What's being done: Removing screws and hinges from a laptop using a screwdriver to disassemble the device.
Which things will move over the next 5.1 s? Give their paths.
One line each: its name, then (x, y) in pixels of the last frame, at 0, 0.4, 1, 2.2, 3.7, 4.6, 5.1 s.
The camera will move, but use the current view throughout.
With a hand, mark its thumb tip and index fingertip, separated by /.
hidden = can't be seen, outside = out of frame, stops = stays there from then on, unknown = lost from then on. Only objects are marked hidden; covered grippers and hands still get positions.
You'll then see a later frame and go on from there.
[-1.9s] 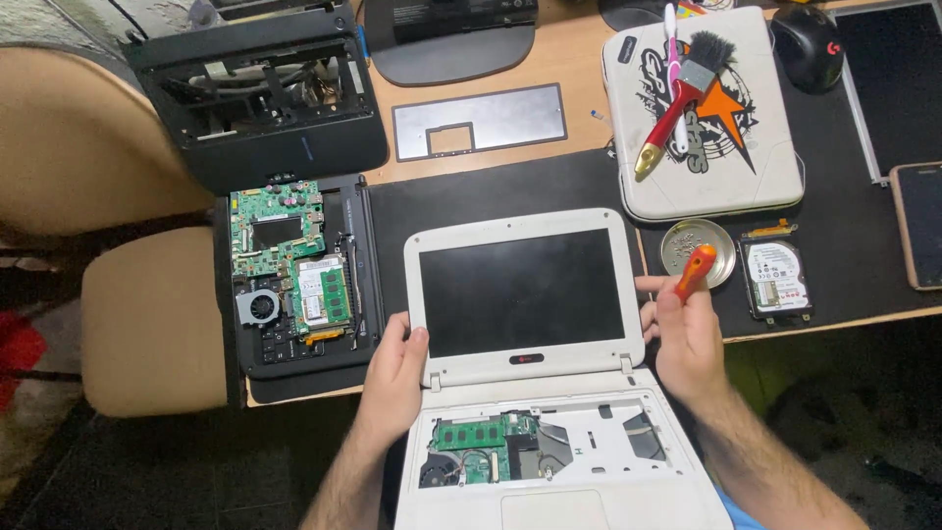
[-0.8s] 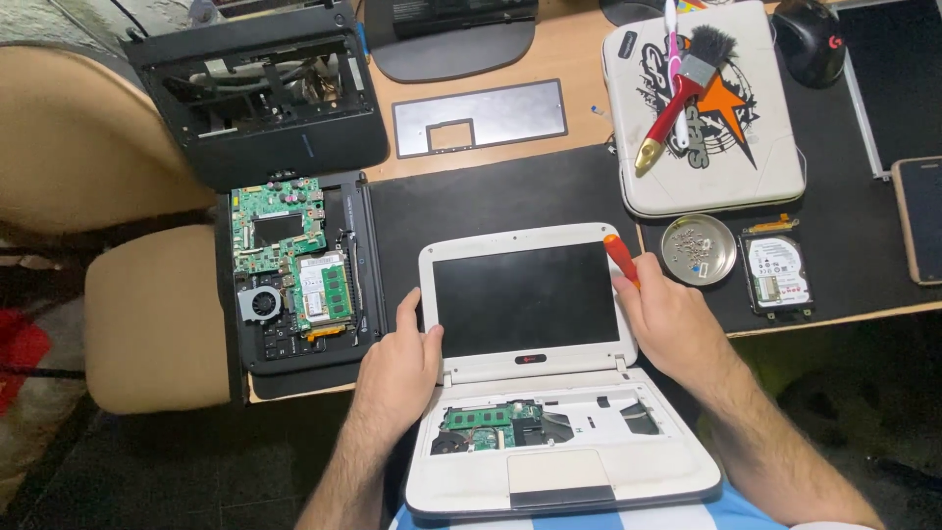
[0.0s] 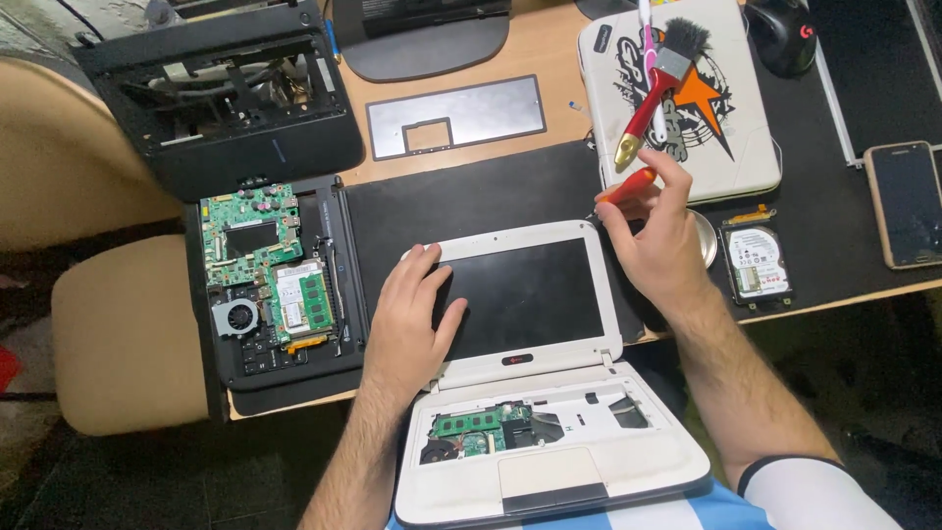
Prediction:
red and orange screwdriver: (624, 193) (613, 200) (606, 203) (610, 200) (600, 201) (598, 200) (721, 191)
right hand: (605, 206)/(639, 152) (593, 214)/(617, 172) (599, 193)/(595, 175) (613, 184)/(622, 174) (615, 185)/(593, 176) (585, 208)/(592, 186) (702, 185)/(730, 178)

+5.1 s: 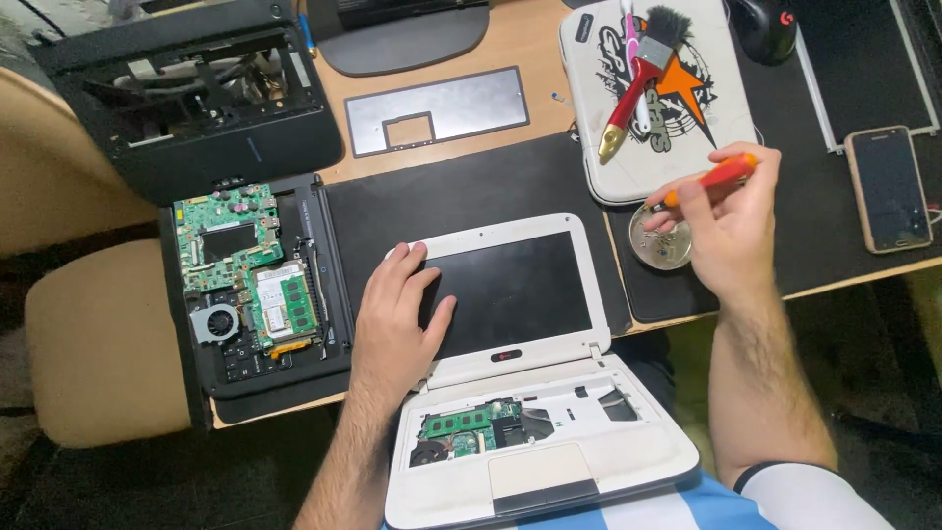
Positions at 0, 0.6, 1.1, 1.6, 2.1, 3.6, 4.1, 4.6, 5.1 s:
red and orange screwdriver: (706, 181) (736, 200) (534, 228) (397, 198) (390, 212) (370, 225) stops
left hand: (448, 299)/(436, 268) (448, 296)/(436, 269) (415, 307)/(406, 300) (403, 313)/(396, 301) stops
right hand: (688, 175)/(715, 168) (708, 207)/(718, 209) (517, 255)/(516, 209) (384, 222)/(378, 171) (387, 229)/(376, 188) (354, 220)/(354, 216) (356, 213)/(346, 230) (358, 206)/(343, 216) (352, 235)/(354, 225)

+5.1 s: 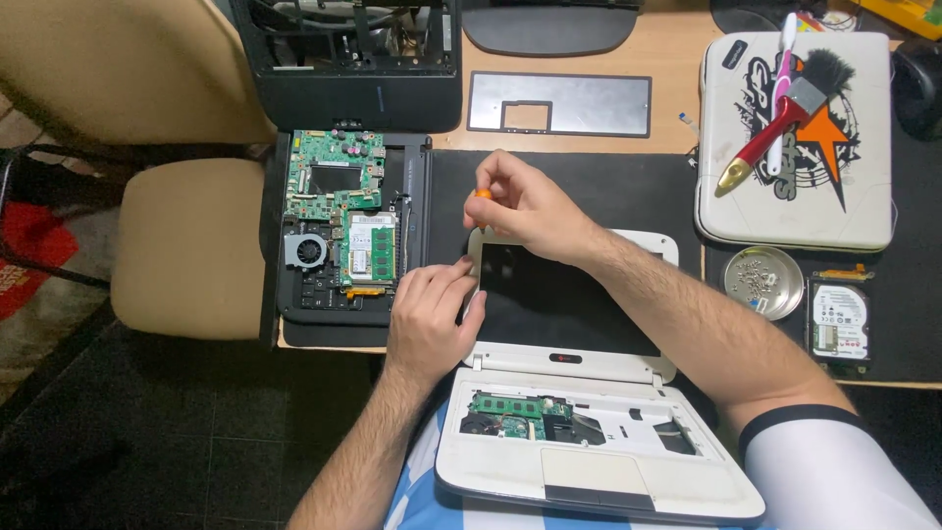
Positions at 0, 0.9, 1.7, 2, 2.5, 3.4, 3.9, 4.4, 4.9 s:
red and orange screwdriver: (483, 202) (483, 191) (483, 193) (482, 194) (483, 202) (490, 193) (564, 198) (840, 275) (856, 267)
right hand: (466, 205)/(468, 196) (478, 189)/(461, 182) (481, 188)/(464, 185) (481, 188)/(463, 186) (485, 194)/(455, 193) (481, 189)/(475, 180) (542, 217)/(543, 189) (795, 271)/(806, 271) (821, 263)/(839, 267)

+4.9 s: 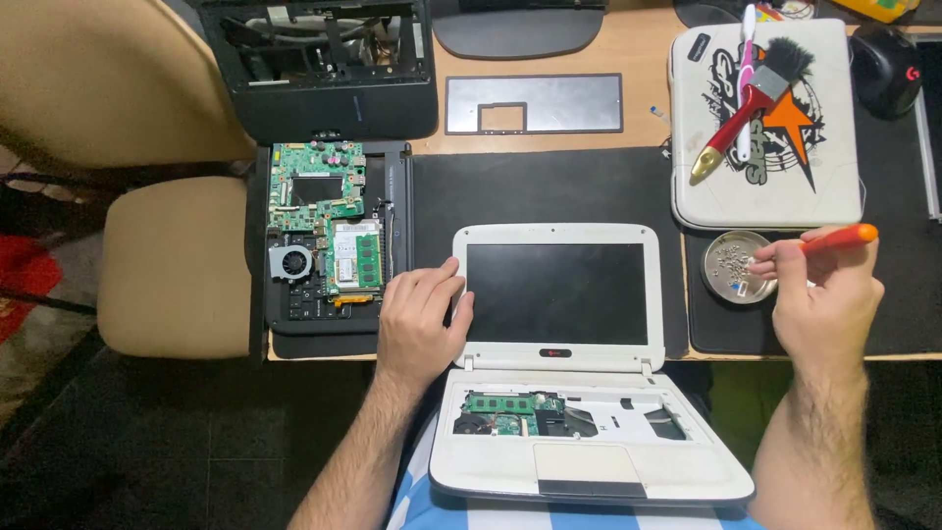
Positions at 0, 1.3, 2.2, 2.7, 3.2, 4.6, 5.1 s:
red and orange screwdriver: (824, 243) (469, 329) (473, 362) (473, 364) (465, 360) (472, 369) (461, 356)
right hand: (791, 241)/(809, 244) (472, 350)/(453, 311) (466, 386)/(463, 358) (465, 392)/(462, 360) (458, 372)/(450, 356) (468, 396)/(461, 370) (456, 350)/(449, 366)

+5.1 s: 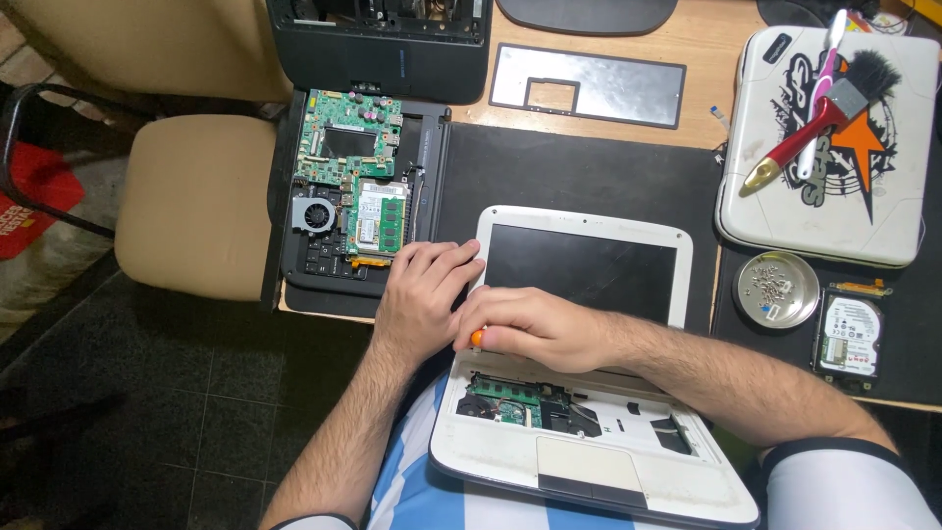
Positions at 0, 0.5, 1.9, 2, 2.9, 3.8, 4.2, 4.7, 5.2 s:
red and orange screwdriver: (478, 340) (487, 332) (867, 292) (867, 288) (803, 300) (789, 311) (782, 221) (555, 167) (526, 158)
left hand: (486, 283)/(480, 265) (484, 283)/(482, 265) (489, 284)/(490, 266) (488, 283)/(488, 266) (509, 278)/(508, 264) (507, 278)/(503, 266) (507, 277)/(504, 265) (500, 270)/(488, 244) (502, 273)/(487, 246)
right hand: (474, 334)/(464, 348) (482, 344)/(462, 330) (832, 282)/(819, 292) (843, 281)/(836, 289) (744, 301)/(800, 272) (742, 298)/(759, 325) (752, 226)/(736, 248) (530, 196)/(540, 162) (508, 187)/(524, 121)

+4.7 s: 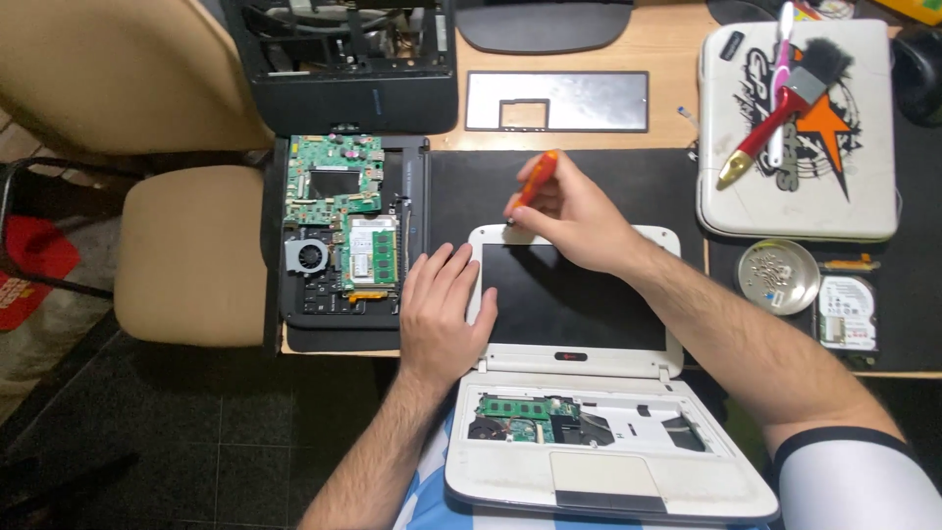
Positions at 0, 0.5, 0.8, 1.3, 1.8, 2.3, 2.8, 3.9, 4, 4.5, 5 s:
red and orange screwdriver: (533, 183) (504, 176) (507, 178) (492, 196) (500, 186) (488, 213) (486, 215) (481, 179) (479, 178) (483, 176) (514, 149)
left hand: (493, 287)/(478, 264) (495, 290)/(478, 265) (495, 290)/(478, 265) (494, 291)/(477, 267) (494, 292)/(476, 267) (495, 291)/(477, 264) (494, 291)/(478, 266) (494, 288)/(474, 258) (493, 287)/(475, 258) (495, 255)/(469, 235) (494, 249)/(473, 232)
right hand: (512, 213)/(518, 179) (491, 206)/(498, 142) (492, 209)/(498, 138) (487, 220)/(480, 166) (484, 214)/(487, 149) (488, 223)/(479, 186) (489, 223)/(475, 192) (477, 217)/(460, 149) (478, 216)/(457, 150) (477, 224)/(462, 145) (491, 197)/(496, 108)

